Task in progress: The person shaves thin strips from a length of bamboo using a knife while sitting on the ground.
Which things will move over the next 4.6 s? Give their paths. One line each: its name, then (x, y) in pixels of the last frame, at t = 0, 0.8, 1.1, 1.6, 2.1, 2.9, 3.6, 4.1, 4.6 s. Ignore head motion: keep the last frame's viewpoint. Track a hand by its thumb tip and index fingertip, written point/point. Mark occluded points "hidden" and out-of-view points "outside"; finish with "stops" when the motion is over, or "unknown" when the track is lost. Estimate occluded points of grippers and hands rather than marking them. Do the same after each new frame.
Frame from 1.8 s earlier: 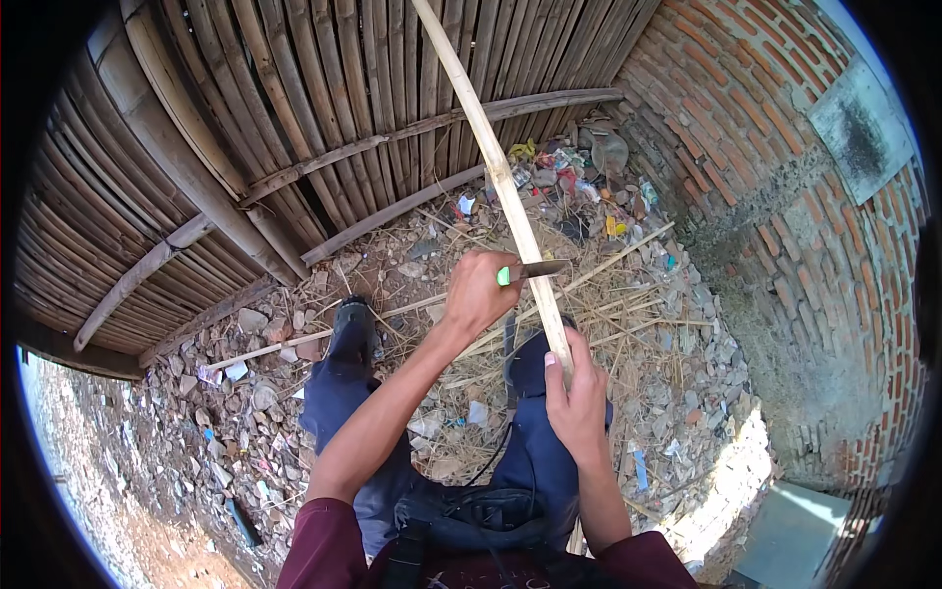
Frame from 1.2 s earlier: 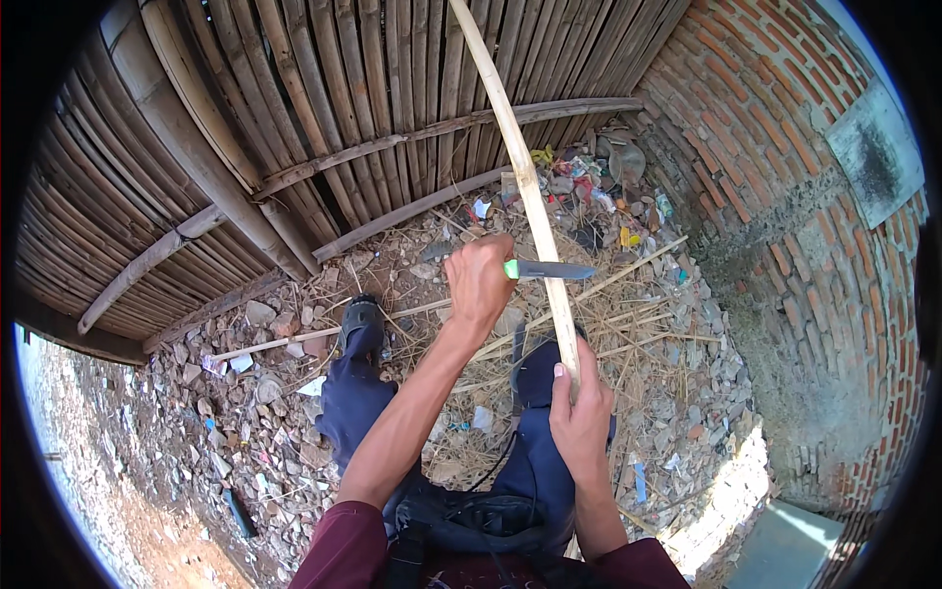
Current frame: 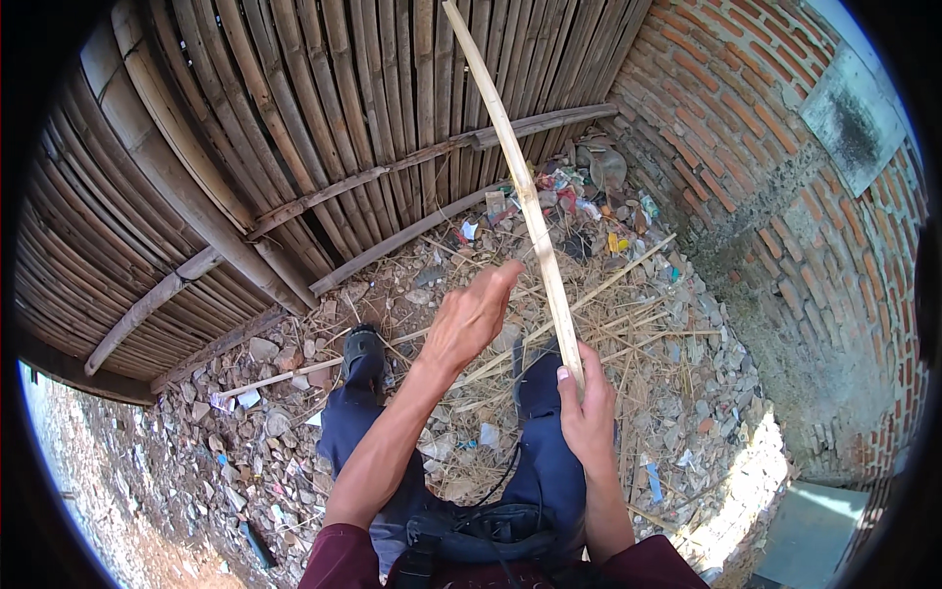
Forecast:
long pale bamboo strip: (536, 224) (519, 235) (513, 236) (518, 235) (527, 233) (532, 235) (517, 241) (534, 238) (532, 238)
small green-handled knife: (518, 262) (524, 298) (519, 297) (525, 293) (531, 293) (523, 270) (535, 316) (544, 308) (545, 313)
left hand: (507, 291)/(510, 265) (495, 322)/(536, 305) (493, 321)/(528, 309) (500, 312)/(529, 310) (494, 318)/(546, 306) (490, 297)/(538, 277) (496, 344)/(542, 327) (513, 326)/(547, 324) (524, 332)/(528, 300)

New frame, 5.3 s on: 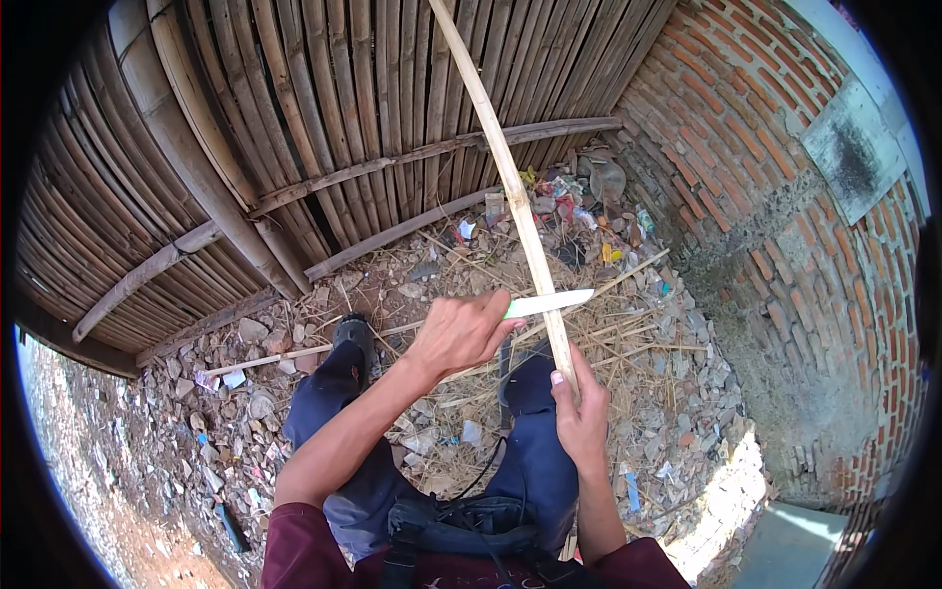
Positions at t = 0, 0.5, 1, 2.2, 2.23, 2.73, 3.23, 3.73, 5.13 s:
long pale bamboo strip: (527, 230) (518, 240) (526, 234) (517, 235) (517, 235) (520, 239) (524, 241) (516, 240) (536, 268)
small green-handled knife: (536, 303) (504, 234) (527, 266) (515, 235) (523, 244) (522, 233) (525, 225) (506, 224) (530, 278)
left hand: (519, 322)/(494, 311) (489, 255)/(462, 252) (509, 282)/(482, 274) (497, 251)/(473, 246) (503, 261)/(478, 255) (509, 254)/(479, 251) (510, 245)/(481, 244) (500, 242)/(482, 255) (515, 304)/(493, 298)
right hand: (560, 376)/(568, 341) (561, 383)/(568, 347) (562, 381)/(570, 348) (560, 384)/(566, 353) (559, 383)/(565, 352) (558, 379)/(563, 348) (559, 377)/(568, 344) (550, 379)/(559, 346) (558, 374)/(548, 367)

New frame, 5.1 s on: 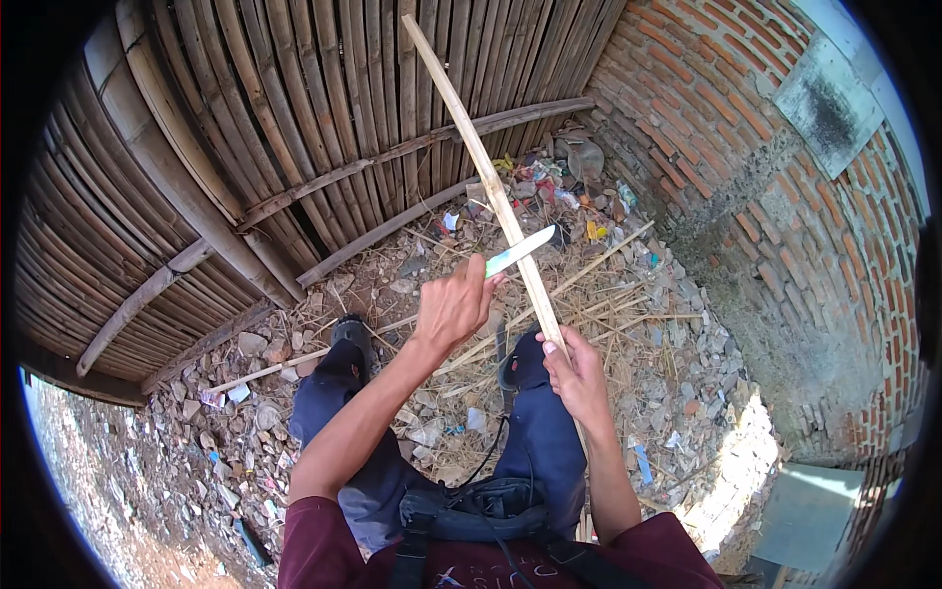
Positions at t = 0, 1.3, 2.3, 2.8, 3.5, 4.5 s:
long pale bamboo strip: (517, 244) (525, 234) (510, 230) (521, 229) (525, 227) (486, 228)
small green-handled knife: (512, 255) (537, 274) (521, 262) (529, 256) (532, 249) (464, 212)
left hand: (500, 281)/(479, 278) (522, 289)/(496, 286) (509, 279)/(482, 276) (518, 272)/(488, 268) (519, 264)/(490, 261) (456, 223)/(453, 251)

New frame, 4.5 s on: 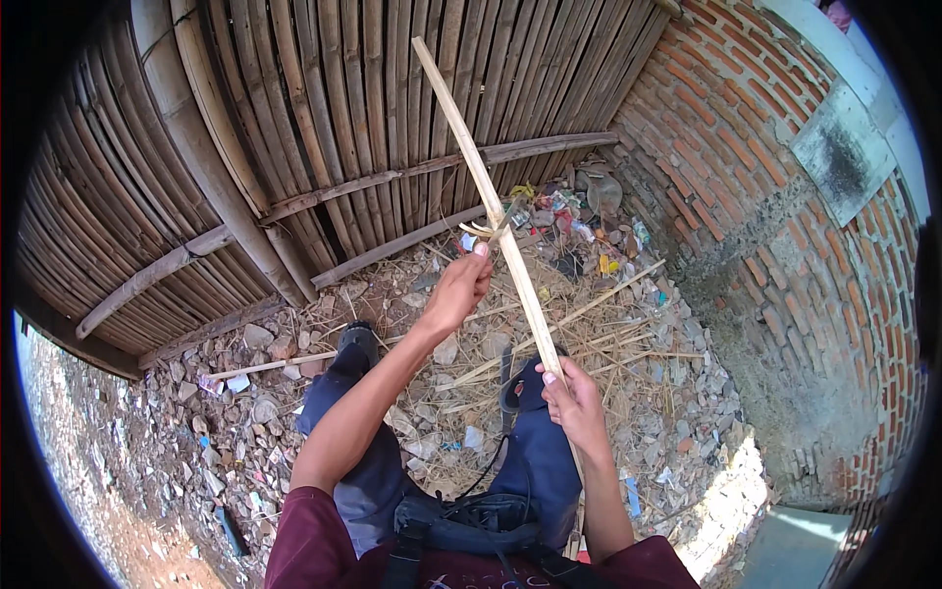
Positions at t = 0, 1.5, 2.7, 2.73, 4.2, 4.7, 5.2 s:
long pale bamboo strip: (511, 253) (496, 263) (504, 246) (505, 246) (501, 251) (490, 283) (525, 314)
small green-handled knife: (492, 236) (468, 270) (494, 298) (495, 298) (574, 306) (631, 403) (590, 471)
left hand: (483, 245)/(477, 271) (515, 288)/(495, 280) (524, 320)/(512, 306) (525, 321)/(513, 304) (514, 325)/(506, 296) (496, 308)/(472, 261) (532, 331)/(516, 277)
right hand: (547, 377)/(538, 372) (552, 367)/(527, 367) (526, 370)/(520, 353) (526, 370)/(520, 353) (575, 307)/(569, 294) (632, 401)/(628, 400) (564, 470)/(564, 470)

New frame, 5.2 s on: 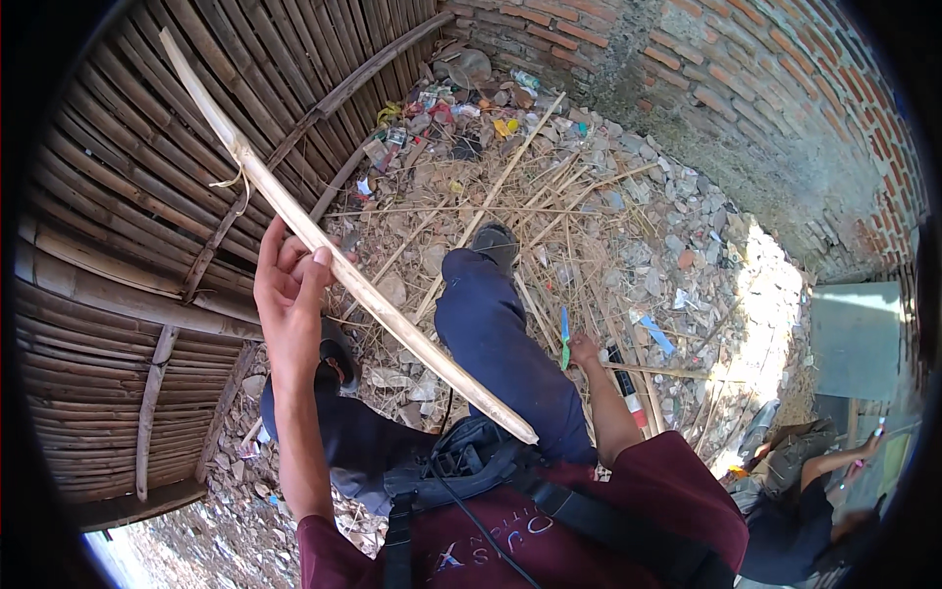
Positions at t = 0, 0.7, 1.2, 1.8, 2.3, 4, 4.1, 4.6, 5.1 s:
long pale bamboo strip: (312, 239) (229, 249) (309, 295) (322, 310) (337, 323) (335, 336) (333, 348) (348, 359) (272, 349)
small green-handled knife: (565, 336) (532, 343) stops
long dark machete: hidden hidden hidden hidden hidden (499, 315) (492, 317) (508, 324) (602, 342)
black spray can with red cap: (629, 395) (629, 395) (627, 378) (608, 384) (612, 363) (617, 378) stops
left hand: (317, 250)/(291, 212) (230, 268)/(213, 216) (302, 322)/(301, 279) (317, 337)/(314, 299) (334, 355)/(334, 315) (333, 389)/(338, 351) (336, 397)/(336, 358) (355, 368)/(354, 352) (265, 323)/(290, 305)
right hand: (569, 340)/(569, 340) (635, 390)/(645, 395) (626, 407)/(639, 402) (605, 419)/(612, 418) (612, 378)/(617, 373) (492, 348)/(499, 329) (487, 350)/(492, 336) (518, 343)/(517, 351) (642, 351)/(648, 361)

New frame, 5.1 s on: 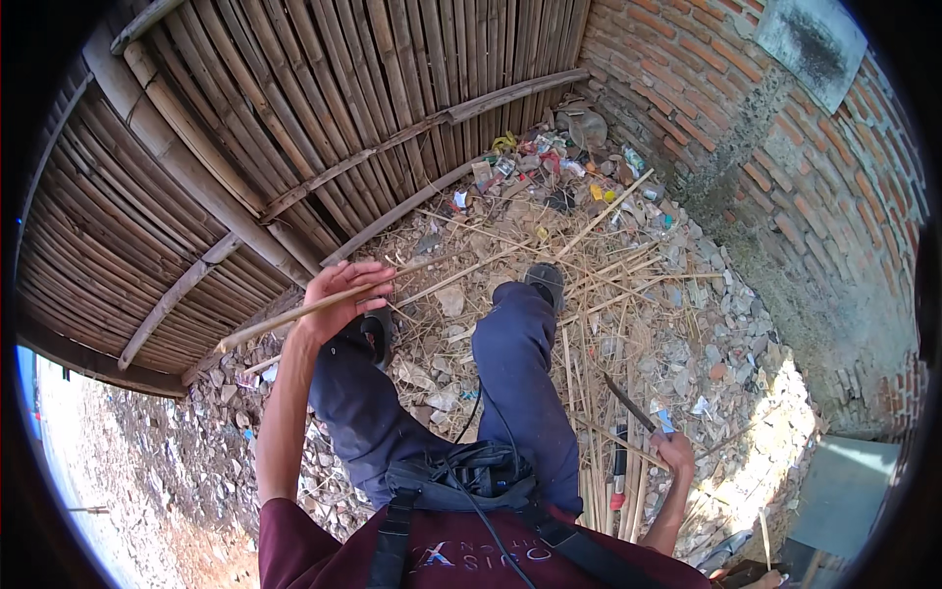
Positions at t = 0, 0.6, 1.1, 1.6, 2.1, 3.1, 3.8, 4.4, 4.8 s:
long pale bamboo strip: (346, 296) (332, 266) (350, 205) (354, 202) (354, 203) (349, 202) (351, 199) (351, 203) (346, 209)
long dark machete: (633, 408) (664, 295) (447, 209) (417, 225) (413, 221) (475, 244) (422, 171) (433, 219) (434, 167)
left hand: (353, 271)/(380, 267) (371, 270)/(363, 271) (349, 176)/(368, 194) (357, 170)/(374, 188) (347, 172)/(366, 189) stops
right hand: (656, 437)/(657, 449) (647, 361)/(650, 357) (491, 280)/(499, 261) (455, 282)/(465, 278) (449, 280)/(454, 281) (493, 302)/(494, 306) (438, 254)/(442, 254) stops

